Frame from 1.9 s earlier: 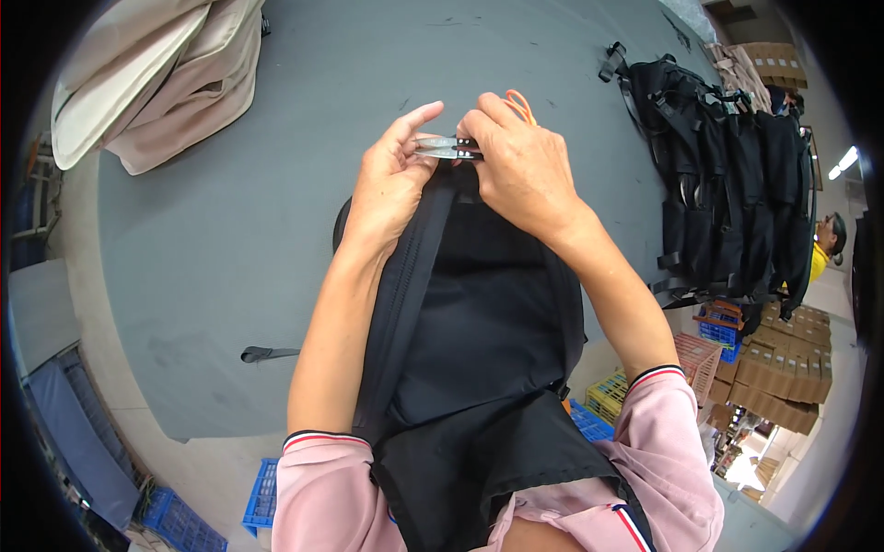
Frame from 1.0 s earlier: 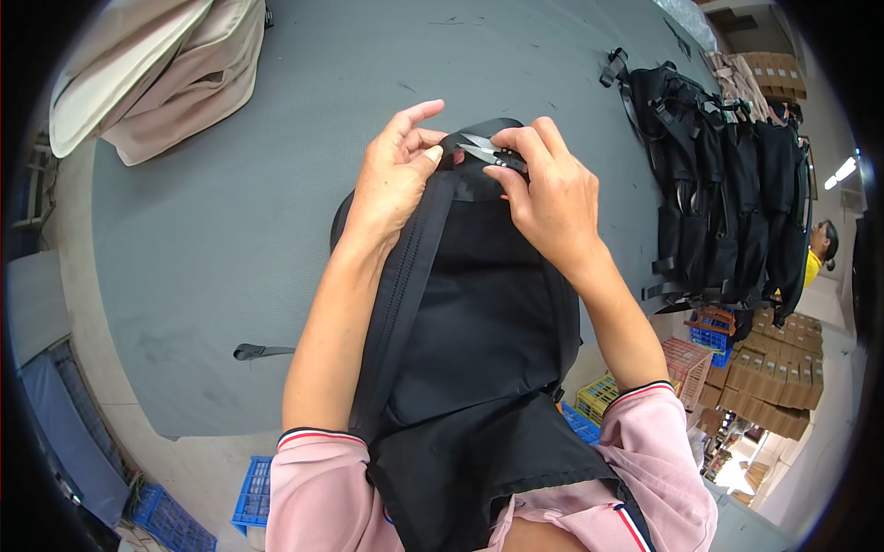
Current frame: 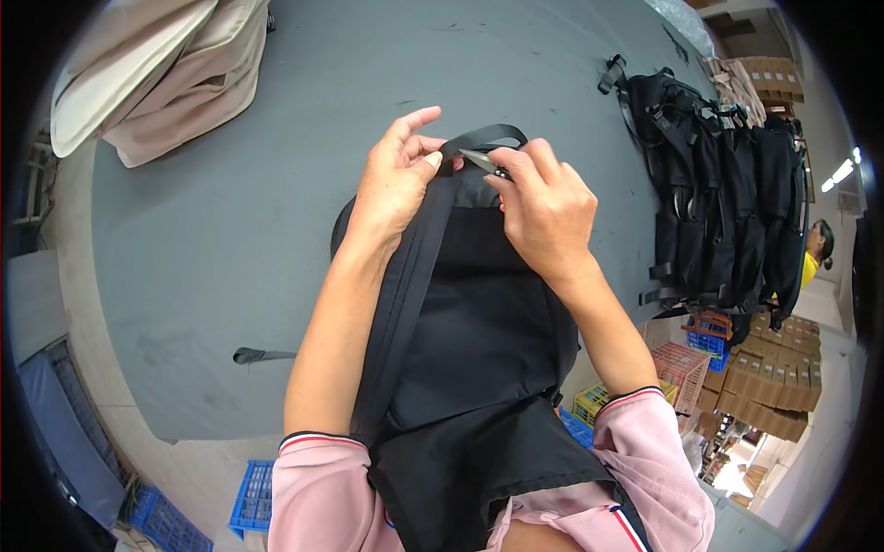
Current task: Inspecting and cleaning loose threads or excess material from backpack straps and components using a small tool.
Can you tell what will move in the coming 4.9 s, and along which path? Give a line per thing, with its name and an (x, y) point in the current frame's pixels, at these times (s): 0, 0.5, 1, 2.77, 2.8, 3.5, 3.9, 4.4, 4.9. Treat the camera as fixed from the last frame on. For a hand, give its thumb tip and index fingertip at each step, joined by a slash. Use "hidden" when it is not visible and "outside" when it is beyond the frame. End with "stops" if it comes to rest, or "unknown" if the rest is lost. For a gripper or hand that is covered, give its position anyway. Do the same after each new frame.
black backpack: (463, 295) (483, 287) (476, 282) (485, 296) (473, 292) (461, 282) (474, 311) (496, 341) (506, 343)
thread snips with orange cord: (493, 167) (560, 155) (522, 146) (620, 190) (605, 179) (563, 184) (466, 236) (494, 271) (539, 375)
left hand: (438, 154)/(438, 115) (440, 152)/(437, 114) (435, 126)/(437, 115) (373, 127)/(375, 129) (383, 118)/(379, 123) (386, 141)/(381, 147) (424, 149)/(419, 173) (480, 371)/(451, 351) (486, 399)/(481, 355)
right hand: (496, 180)/(502, 160) (547, 161)/(562, 146) (509, 149)/(510, 143) (595, 206)/(585, 192) (578, 183)/(569, 175) (540, 178)/(553, 167) (443, 240)/(463, 233) (472, 292)/(462, 284) (536, 374)/(551, 362)

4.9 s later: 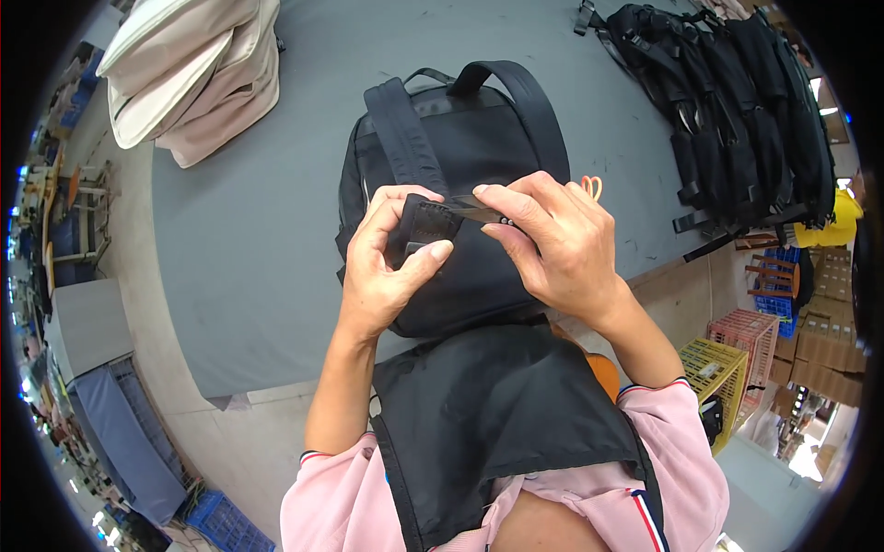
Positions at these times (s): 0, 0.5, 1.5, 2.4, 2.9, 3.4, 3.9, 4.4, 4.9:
black backpack: (456, 193) (455, 201) (465, 201) (477, 194) (476, 191) (486, 189) (489, 190) (479, 190) (476, 195)
thread snips with orange cord: (490, 215) (485, 227) (493, 238) (534, 239) (584, 285) (540, 226) (555, 250) (527, 239) (521, 233)
left hand: (447, 249)/(439, 212) (444, 272)/(437, 235) (460, 275)/(447, 238) (490, 273)/(478, 229) (498, 269)/(487, 221) (512, 278)/(499, 221) (511, 274)/(503, 220) (494, 278)/(493, 223) (488, 271)/(487, 230)
right hand: (496, 224)/(489, 190) (502, 231)/(481, 211) (514, 250)/(499, 223) (497, 243)/(517, 229) (544, 305)/(552, 304) (519, 219)/(532, 218) (533, 247)/(532, 217) (522, 250)/(535, 223) (520, 242)/(532, 219)

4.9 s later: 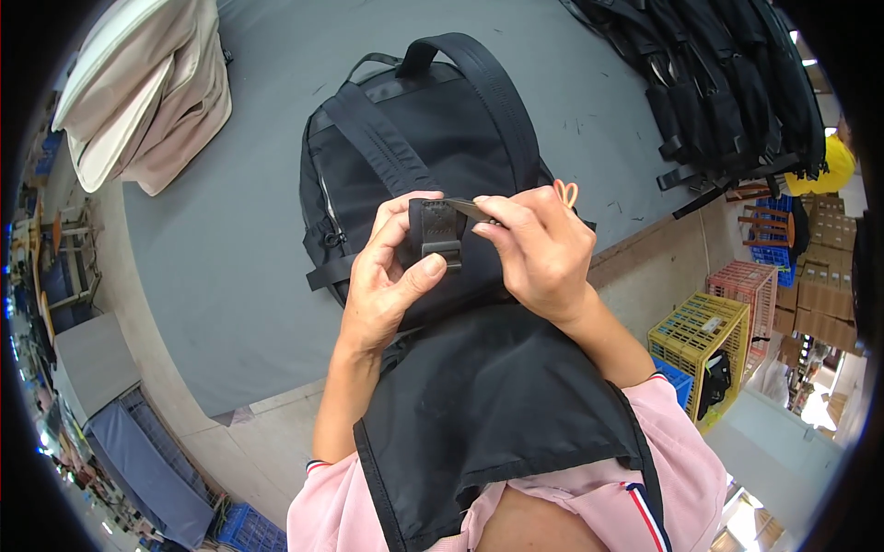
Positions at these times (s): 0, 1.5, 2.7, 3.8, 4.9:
black backpack: (425, 179) (416, 200) (419, 201) (391, 202) (403, 202)
thread snips with orange cord: (481, 214) (480, 241) (495, 223) (420, 251) (457, 272)
left hand: (446, 261)/(445, 215) (421, 276)/(424, 243) (429, 123)/(439, 116) (401, 306)/(405, 275) (438, 301)/(430, 267)
right hand: (482, 223)/(489, 197) (484, 246)/(479, 219) (464, 220)/(458, 192) (415, 269)/(405, 237) (466, 279)/(460, 260)

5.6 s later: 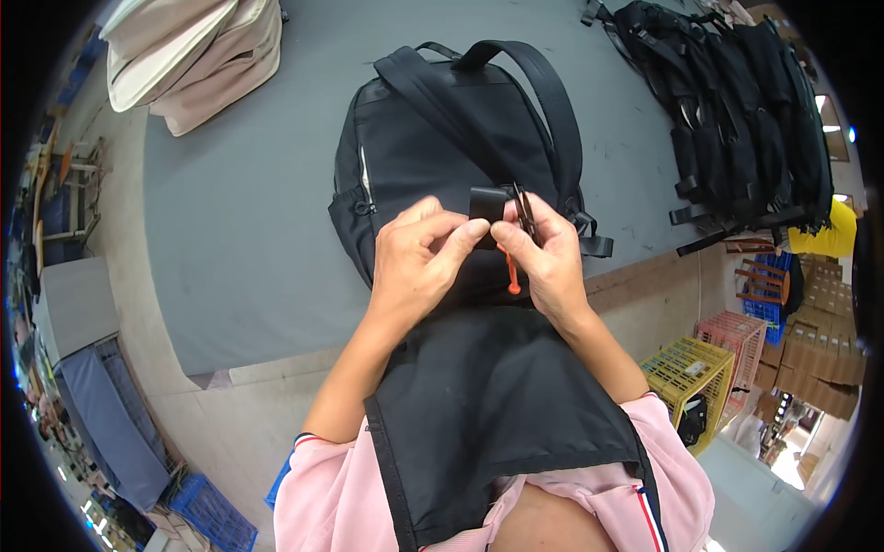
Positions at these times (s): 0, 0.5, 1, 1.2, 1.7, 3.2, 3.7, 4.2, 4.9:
black backpack: (450, 168) (460, 168) (460, 167) (460, 168) (464, 168) (462, 186) (454, 187) (491, 192) (506, 205)
thread snips with orange cord: (525, 214) (526, 208) (512, 227) (513, 224) (507, 209) (552, 238) (486, 264) (514, 330) (563, 352)
left hand: (473, 226)/(466, 221) (479, 230)/(478, 216) (480, 230)/(482, 216) (479, 228)/(481, 214) (481, 232)/(476, 223) (404, 218)/(404, 218) (379, 266)/(387, 239) (482, 258)/(458, 239) (526, 262)/(502, 270)
right hand: (493, 225)/(498, 225) (512, 212)/(531, 191) (510, 229)/(518, 213) (508, 230)/(520, 218) (488, 221)/(484, 211) (536, 235)/(525, 234) (469, 270)/(470, 266) (514, 314)/(503, 279) (550, 331)/(555, 312)

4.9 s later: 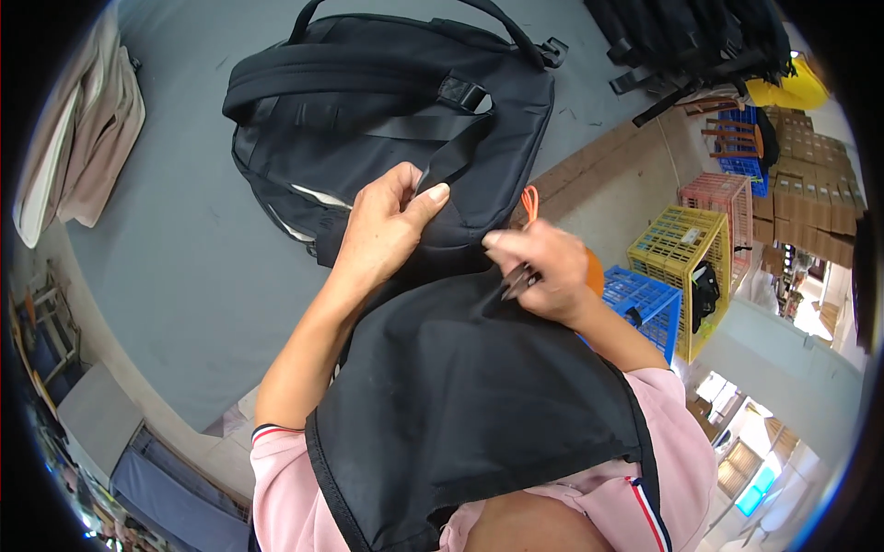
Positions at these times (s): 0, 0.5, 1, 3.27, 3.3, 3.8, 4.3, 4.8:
black backpack: (394, 135) (385, 132) (383, 130) (371, 104) (370, 104) (365, 99) (330, 124) (334, 119)
thread snips with orange cord: (522, 279) (491, 215) (505, 188) (491, 157) (490, 157) (473, 157) (533, 143) (541, 107)
left hand: (441, 188)/(420, 208) (442, 188)/(416, 205) (439, 188)/(415, 202) (423, 179)/(423, 171) (424, 179)/(423, 172) (390, 177)/(393, 166) (368, 172)/(372, 144) (441, 88)/(421, 101)
right hand: (500, 257)/(493, 237) (519, 221)/(517, 209) (502, 196)/(484, 174) (504, 174)/(495, 146) (503, 174)/(493, 146) (484, 167)/(471, 144) (504, 136)/(502, 133) (526, 94)/(518, 93)

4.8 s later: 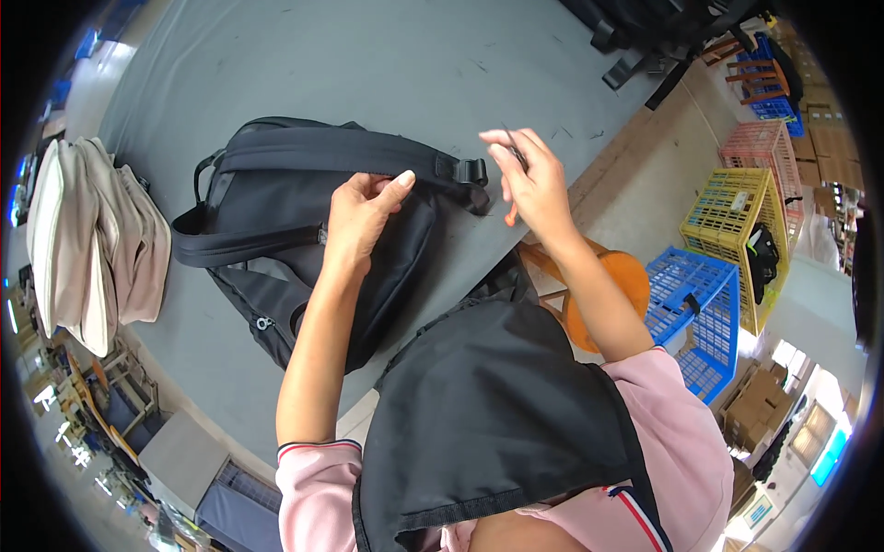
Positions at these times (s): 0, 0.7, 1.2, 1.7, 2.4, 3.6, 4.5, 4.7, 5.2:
black backpack: (320, 232) (295, 281) (293, 284) (292, 286) (293, 281) (292, 280) (293, 276) (293, 274) (276, 288)
thread snips with orange cord: (518, 153) (408, 277) (447, 280) (432, 286) (413, 290) (428, 290) (414, 289) (435, 243) (366, 220)
left hand: (407, 171)/(398, 182) (337, 268)/(352, 257) (345, 274)/(363, 255) (355, 271)/(352, 306) (348, 268)/(355, 300) (353, 270)/(359, 294) (353, 269)/(370, 273) (339, 267)/(366, 262) (373, 318)/(393, 294)
right hand: (497, 145)/(491, 144) (406, 276)/(410, 266) (444, 284)/(433, 266) (443, 291)/(422, 278) (428, 291)/(406, 280) (442, 292)/(421, 275) (431, 291)/(410, 277) (418, 256)/(410, 226) (341, 262)/(331, 214)

